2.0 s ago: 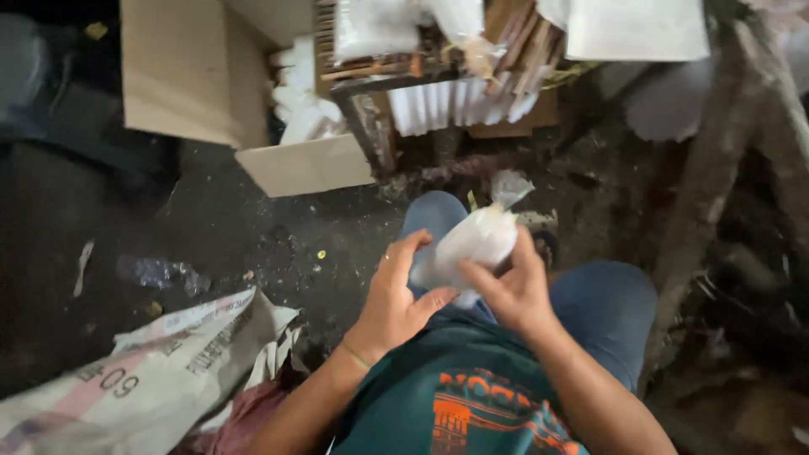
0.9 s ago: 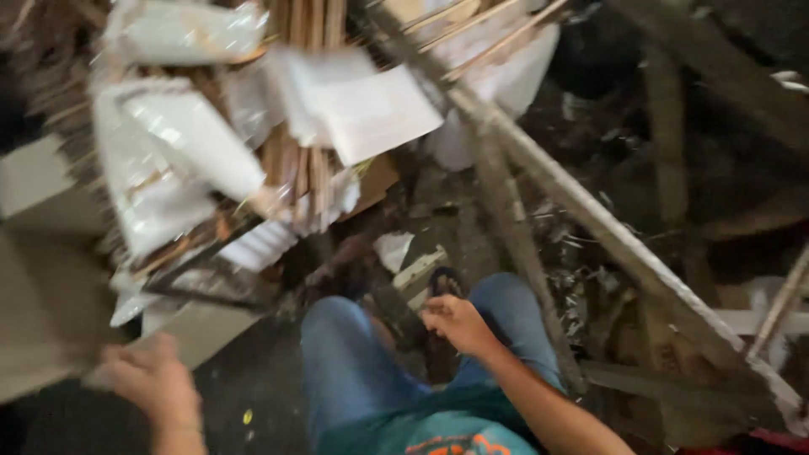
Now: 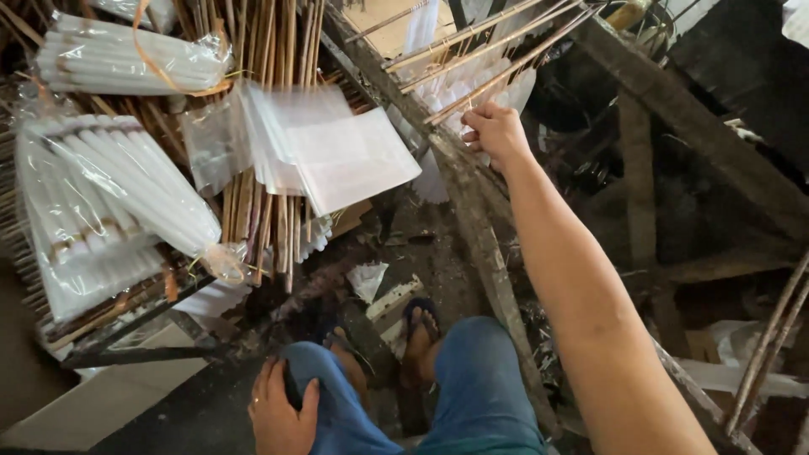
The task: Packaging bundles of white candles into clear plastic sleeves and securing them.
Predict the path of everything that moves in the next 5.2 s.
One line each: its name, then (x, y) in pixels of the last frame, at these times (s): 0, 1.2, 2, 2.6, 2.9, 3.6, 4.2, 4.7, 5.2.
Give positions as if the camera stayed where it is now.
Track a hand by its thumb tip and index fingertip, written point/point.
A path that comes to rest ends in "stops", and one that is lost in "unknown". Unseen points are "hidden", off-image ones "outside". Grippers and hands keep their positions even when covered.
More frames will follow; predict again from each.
bundle of white candles: (470, 126) (450, 128) (471, 127) (559, 227) outside (415, 391) (418, 371) stops
clear plastic sleeve: (215, 142) (215, 142) (215, 142) (215, 142) (215, 142) (215, 142) (218, 121) (229, 114) (216, 116)
left hand: (311, 373)/(282, 362) (316, 372)/(289, 358) (316, 375)/(288, 358) (414, 427)/(413, 397) outside/(429, 406) (444, 432)/(399, 373) (276, 175)/(270, 138) (242, 159)/(255, 169) (187, 122)/(194, 81)
right hand: (466, 114)/(468, 123) (441, 131)/(440, 138) (492, 115)/(497, 126) (674, 107)/(622, 119) outside (424, 369)/(388, 363) (434, 339)/(393, 345) (426, 342)/(390, 352) (424, 343)/(389, 353)

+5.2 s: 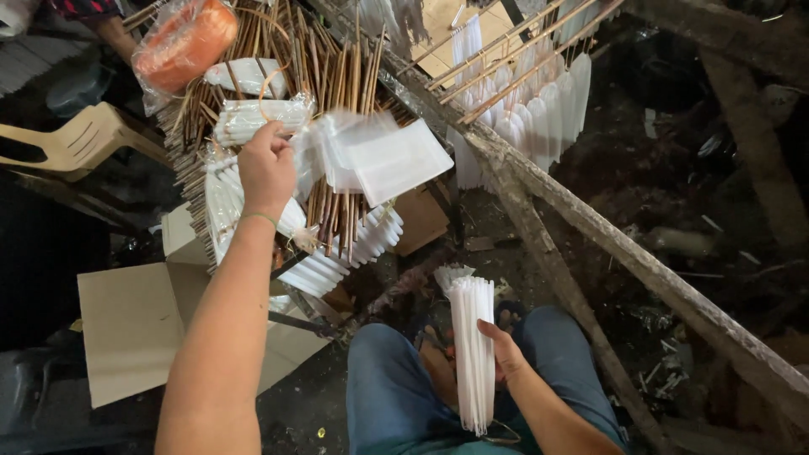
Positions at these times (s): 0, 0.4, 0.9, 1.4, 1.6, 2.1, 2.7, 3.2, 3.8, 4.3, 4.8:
bundle of white candles: (474, 353) (475, 354) (490, 345) (500, 350) (506, 358) (495, 355) (509, 347) (495, 357) (483, 422) (502, 417) (500, 416)
clear plastic sleeve: (303, 145) (235, 94) (376, 290) (451, 345) (445, 335) (447, 354) (443, 345) (440, 336) (454, 323) (408, 324) (417, 336)
left hand: (280, 149)/(284, 123) (203, 124)/(213, 124) (363, 318)/(376, 319) (436, 380)/(439, 377) (443, 382)/(443, 379) (430, 348)/(420, 341) (413, 340)/(410, 339) (416, 341)/(428, 341) (436, 340)/(440, 307) (444, 367)/(461, 328) (454, 403)/(483, 361)
right hand: (479, 322)/(452, 333) (480, 323)/(451, 333) (513, 312)/(465, 293) (520, 319)/(476, 298) (521, 325)/(479, 312) (495, 335)/(481, 323) (522, 324)/(487, 297) (504, 335)/(469, 315) (493, 392)/(435, 413) (471, 391)/(471, 374) (470, 392)/(462, 367)

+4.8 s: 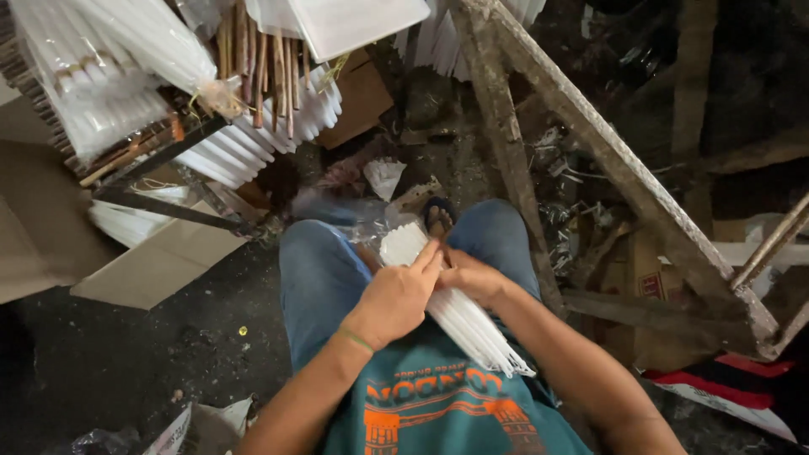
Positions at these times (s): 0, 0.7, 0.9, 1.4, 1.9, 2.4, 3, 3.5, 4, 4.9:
bundle of white candles: (453, 303) (287, 274) (255, 274) (274, 246) (298, 241) (264, 289) (259, 300) (273, 334) (292, 284) (276, 300)
clear plastic sleeve: (367, 230) (301, 278) (256, 269) (273, 243) (294, 230) (262, 284) (257, 296) (269, 329) (285, 271) (269, 296)
left hand: (408, 295)/(438, 253) (302, 305)/(311, 309) (243, 317)/(207, 250) (270, 292)/(224, 228) (333, 286)/(299, 242) (296, 285)/(279, 264) (313, 300)/(292, 277) (244, 305)/(269, 322) (235, 314)/(244, 228) (284, 301)/(267, 288)
right hand: (424, 283)/(413, 261) (339, 265)/(319, 242) (308, 267)/(278, 227) (311, 278)/(317, 203) (301, 265)/(308, 234) (285, 307)/(266, 237) (195, 288)/(186, 292) (239, 298)/(205, 289) (311, 309)/(322, 293) (286, 285)/(285, 283)

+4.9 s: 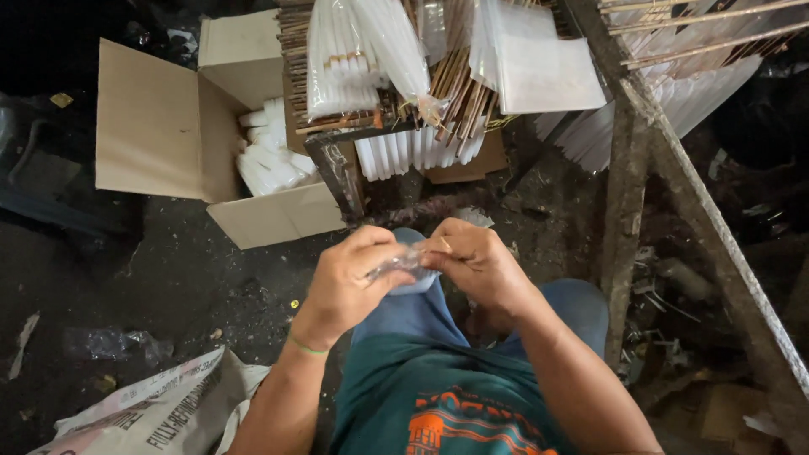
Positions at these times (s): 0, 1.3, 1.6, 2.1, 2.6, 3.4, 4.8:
bundle of white candles: (408, 270) (411, 265) (405, 255) (400, 254) (416, 257) (416, 256) (421, 261)
thin yellow tie: hidden (498, 121) (498, 121) (498, 121) (498, 121) (500, 117) (493, 200)
left hand: (414, 274)/(408, 257) (442, 291)/(434, 286) (417, 286)/(428, 294) (410, 306)/(415, 325) (402, 310)/(405, 336) (401, 309)/(402, 330) (404, 315)/(402, 340)
right hand: (420, 263)/(418, 261) (435, 333)/(430, 338) (433, 308)/(430, 309) (414, 333)/(408, 330) (493, 143)/(493, 138) (495, 125)/(490, 128) (488, 235)/(492, 243)

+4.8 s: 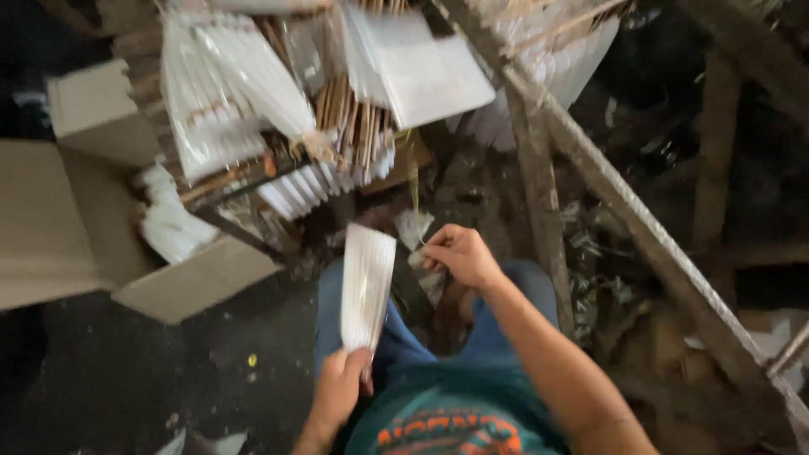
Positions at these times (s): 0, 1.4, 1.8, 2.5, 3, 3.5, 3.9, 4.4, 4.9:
bundle of white candles: (365, 289) (381, 343) (383, 328) (379, 326) (388, 341) (340, 329) (324, 339) (340, 345) (340, 342)
clear plastic sleeve: (365, 292) (379, 345) (381, 331) (377, 328) (387, 342) (336, 333) (322, 344) (338, 349) (337, 341)
thin yellow tie: (416, 215) (334, 359) (338, 372) (358, 367) (344, 363) (327, 357) (346, 380) (362, 317) (339, 317)
left hand: (364, 351)/(368, 378) (343, 381)/(339, 390) (333, 367)/(326, 383) (354, 354)/(352, 358) (357, 367)/(354, 378) (318, 346)/(321, 358) (320, 365)/(322, 373) (351, 402)/(347, 392) (358, 362)/(347, 382)
right hand: (422, 248)/(429, 254) (330, 359)/(336, 350) (308, 349)/(314, 338) (365, 356)/(367, 356) (328, 347)/(328, 354) (345, 360)/(332, 355) (334, 382)/(335, 381) (356, 321)/(364, 324) (330, 321)/(329, 316)

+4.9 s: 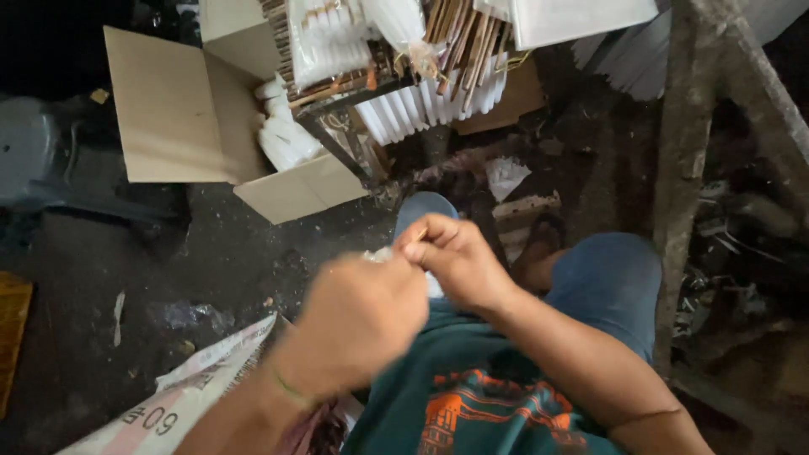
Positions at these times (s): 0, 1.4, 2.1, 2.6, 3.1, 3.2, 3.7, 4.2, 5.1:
bundle of white candles: (407, 270) (430, 264) (424, 267) (410, 272) (414, 270) (416, 272) (410, 278) (409, 268) (407, 261)
clear plastic sleeve: (404, 269) (430, 264) (424, 267) (406, 272) (414, 270) (416, 272) (409, 280) (409, 268) (403, 261)
thin yellow tie: (410, 245) (436, 233) (419, 246) (418, 259) (417, 256) (411, 260) (417, 265) (415, 263) (415, 250)
left hand: (420, 293)/(407, 308) (424, 247)/(431, 256) (410, 245)/(412, 256) (405, 283)/(406, 256) (411, 260)/(415, 265) (397, 252)/(402, 261) (395, 277)/(409, 256) (403, 266)/(407, 268) (406, 259)/(405, 254)
right hand: (401, 249)/(401, 244) (433, 247)/(446, 230) (427, 246)/(425, 256) (430, 252)/(429, 268) (422, 249)/(426, 264) (418, 255)/(418, 264) (428, 260)/(429, 277) (424, 259)/(422, 271) (418, 285)/(412, 282)

